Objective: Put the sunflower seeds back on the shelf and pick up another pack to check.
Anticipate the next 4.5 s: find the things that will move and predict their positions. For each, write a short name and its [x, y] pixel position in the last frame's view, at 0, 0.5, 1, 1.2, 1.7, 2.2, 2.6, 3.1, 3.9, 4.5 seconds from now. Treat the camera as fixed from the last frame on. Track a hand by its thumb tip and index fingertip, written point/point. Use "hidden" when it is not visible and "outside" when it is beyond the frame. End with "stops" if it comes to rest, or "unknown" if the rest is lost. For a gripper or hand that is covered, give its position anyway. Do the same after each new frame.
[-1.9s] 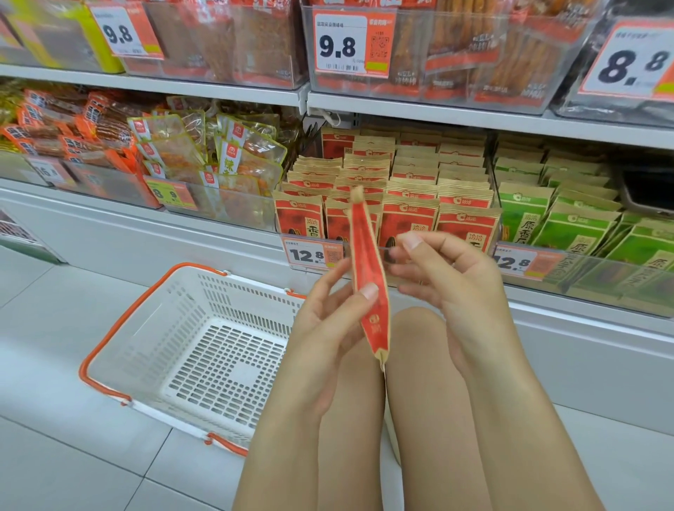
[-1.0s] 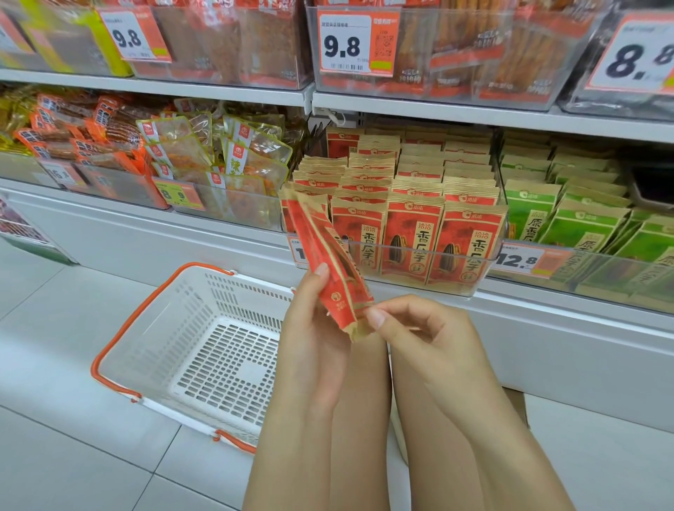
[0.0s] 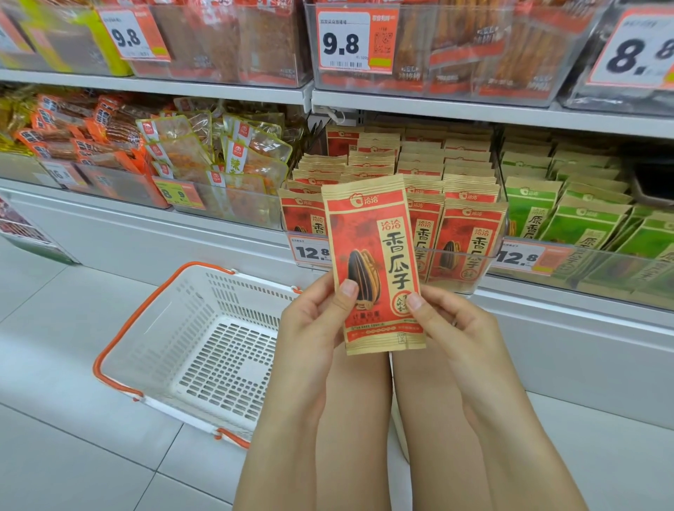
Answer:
red and tan sunflower seed pack: [374, 264] [388, 227] [369, 75] [346, 118] [340, 148] [338, 153] [334, 151] [340, 145] stops
red and tan sunflower seed pack: hidden hidden hidden hidden hidden hidden hidden [326, 158] [329, 152] [318, 120]
left hand: [356, 288]/[370, 268] [350, 242]/[361, 219] [316, 149]/[313, 144] [336, 152]/[326, 147] [338, 158]/[330, 162] [338, 163]/[330, 164] [338, 163]/[330, 167] [331, 163]/[325, 158] [333, 165]/[325, 165] [297, 126]/[293, 119]
right hand: [407, 298]/[398, 282] [407, 197]/[405, 209] [387, 60]/[376, 62] [363, 105]/[353, 89] [351, 140]/[339, 126] [343, 139]/[355, 125] [339, 143]/[337, 132] [329, 153]/[334, 159] [345, 147]/[343, 156] [339, 107]/[326, 105]

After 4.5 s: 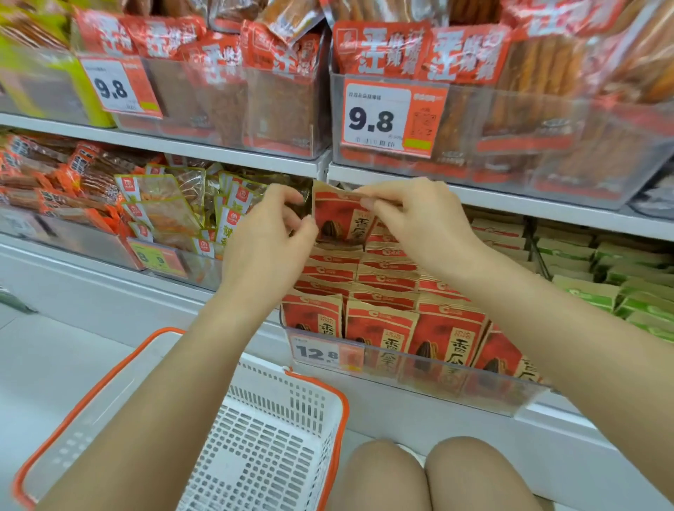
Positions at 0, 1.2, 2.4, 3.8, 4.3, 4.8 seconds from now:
red and tan sunflower seed pack: [343, 216] [487, 421] [493, 504] [407, 465] [400, 476] [472, 479]
left hand: [312, 211]/[306, 201] [416, 404]/[439, 377] [479, 503]/[451, 401] [428, 437]/[381, 378] [406, 437]/[411, 402] [382, 442]/[429, 419]
right hand: [366, 194]/[348, 188] [498, 397]/[465, 366] [500, 354]/[474, 344] outside outside/[435, 485] [519, 503]/[475, 437]

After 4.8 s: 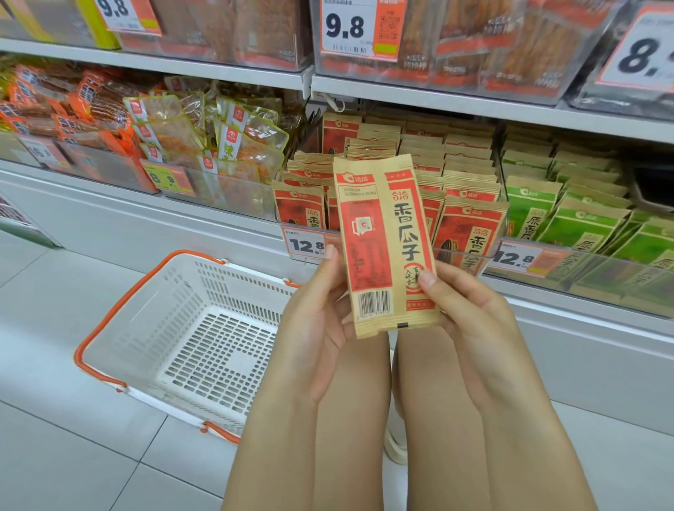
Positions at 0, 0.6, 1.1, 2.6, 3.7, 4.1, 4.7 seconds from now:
red and tan sunflower seed pack: [385, 244] [394, 253] [393, 266] [335, 245] [373, 242] [380, 179] outside
left hand: [339, 253]/[378, 253] [367, 268]/[382, 253] [385, 273]/[402, 265] [331, 252]/[349, 256] [361, 277]/[359, 253] [343, 244]/[352, 214] [298, 136]/[302, 130]
right hand: [425, 278]/[409, 259] [432, 273]/[416, 259] [384, 296]/[396, 269] [381, 306]/[372, 303] [395, 259]/[399, 232] [413, 188]/[404, 192] [376, 56]/[367, 59]

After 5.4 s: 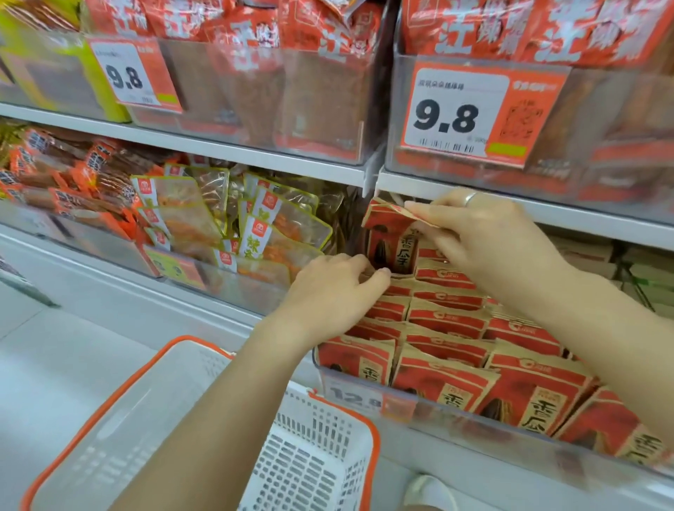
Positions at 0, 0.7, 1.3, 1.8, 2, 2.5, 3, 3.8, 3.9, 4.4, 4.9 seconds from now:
red and tan sunflower seed pack: [394, 234] [385, 250] [392, 241] [393, 225] stops
red and tan sunflower seed pack: hidden hidden hidden hidden [394, 276] [382, 258] [385, 251] [442, 439] [412, 486] outside outside
left hand: [388, 263]/[371, 284] [388, 265]/[368, 293] [389, 265]/[377, 279] [389, 270]/[381, 262] [387, 270]/[376, 269] [386, 269]/[375, 273] [355, 255]/[343, 245] [408, 475]/[400, 413] outside/[383, 463] outside/[292, 503] outside/[345, 455]
right hand: [414, 217]/[402, 202] [397, 236]/[385, 218] [412, 223]/[426, 230] [413, 220]/[422, 229] [399, 236]/[415, 228] [389, 259]/[391, 255] [405, 235]/[390, 229] [489, 393]/[459, 348] [453, 474]/[421, 427] outside/[404, 474] outside/[410, 487]

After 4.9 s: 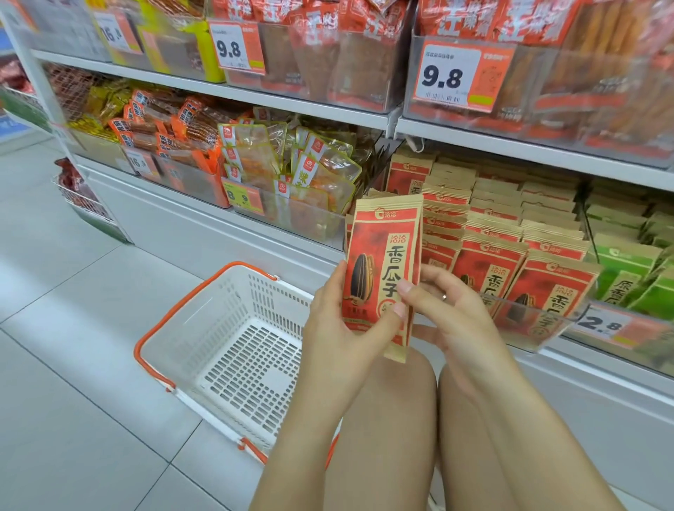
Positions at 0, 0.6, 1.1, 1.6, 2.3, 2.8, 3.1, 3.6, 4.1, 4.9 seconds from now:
red and tan sunflower seed pack: [381, 274] [401, 288] [410, 281] [415, 279] [369, 245] [372, 267] [399, 273] [418, 274] [424, 290] [438, 298]
left hand: [408, 306]/[362, 256] [419, 325]/[376, 268] [425, 307]/[408, 266] [424, 310]/[406, 270] [387, 266]/[374, 254] [360, 259]/[396, 266] [367, 272]/[408, 265] [392, 282]/[411, 277] [402, 291]/[394, 265] [432, 338]/[428, 285]
right hand: [398, 283]/[395, 269] [422, 239]/[411, 248] [431, 218]/[419, 226] [435, 213]/[419, 226] [405, 305]/[402, 308] [411, 292]/[411, 296] [437, 267]/[413, 271] [445, 270]/[428, 266] [455, 268]/[447, 267] [464, 236]/[453, 244]

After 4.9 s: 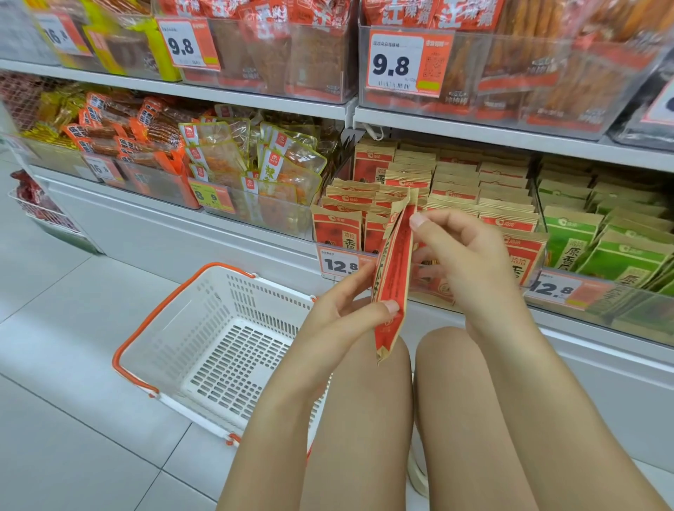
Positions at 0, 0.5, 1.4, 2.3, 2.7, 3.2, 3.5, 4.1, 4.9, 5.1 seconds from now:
red and tan sunflower seed pack: [394, 274] [400, 274] [356, 238] [377, 250] [374, 253] [375, 257] [393, 238] [401, 97] [361, 174] [363, 172]
left hand: [392, 312]/[389, 265] [400, 308]/[390, 265] [362, 263]/[368, 247] [343, 265]/[370, 258] [358, 274]/[375, 262] [351, 278]/[357, 257] [362, 250]/[368, 230] [367, 172]/[355, 168] [372, 183]/[359, 187] [372, 182]/[359, 188]
right hand: [414, 215]/[404, 223] [419, 218]/[406, 223] [383, 296]/[377, 293] [405, 261]/[401, 241] [401, 274]/[405, 250] [419, 243]/[413, 232] [410, 208]/[404, 217] [429, 96]/[420, 89] [374, 163]/[372, 161] [375, 152]/[375, 156]

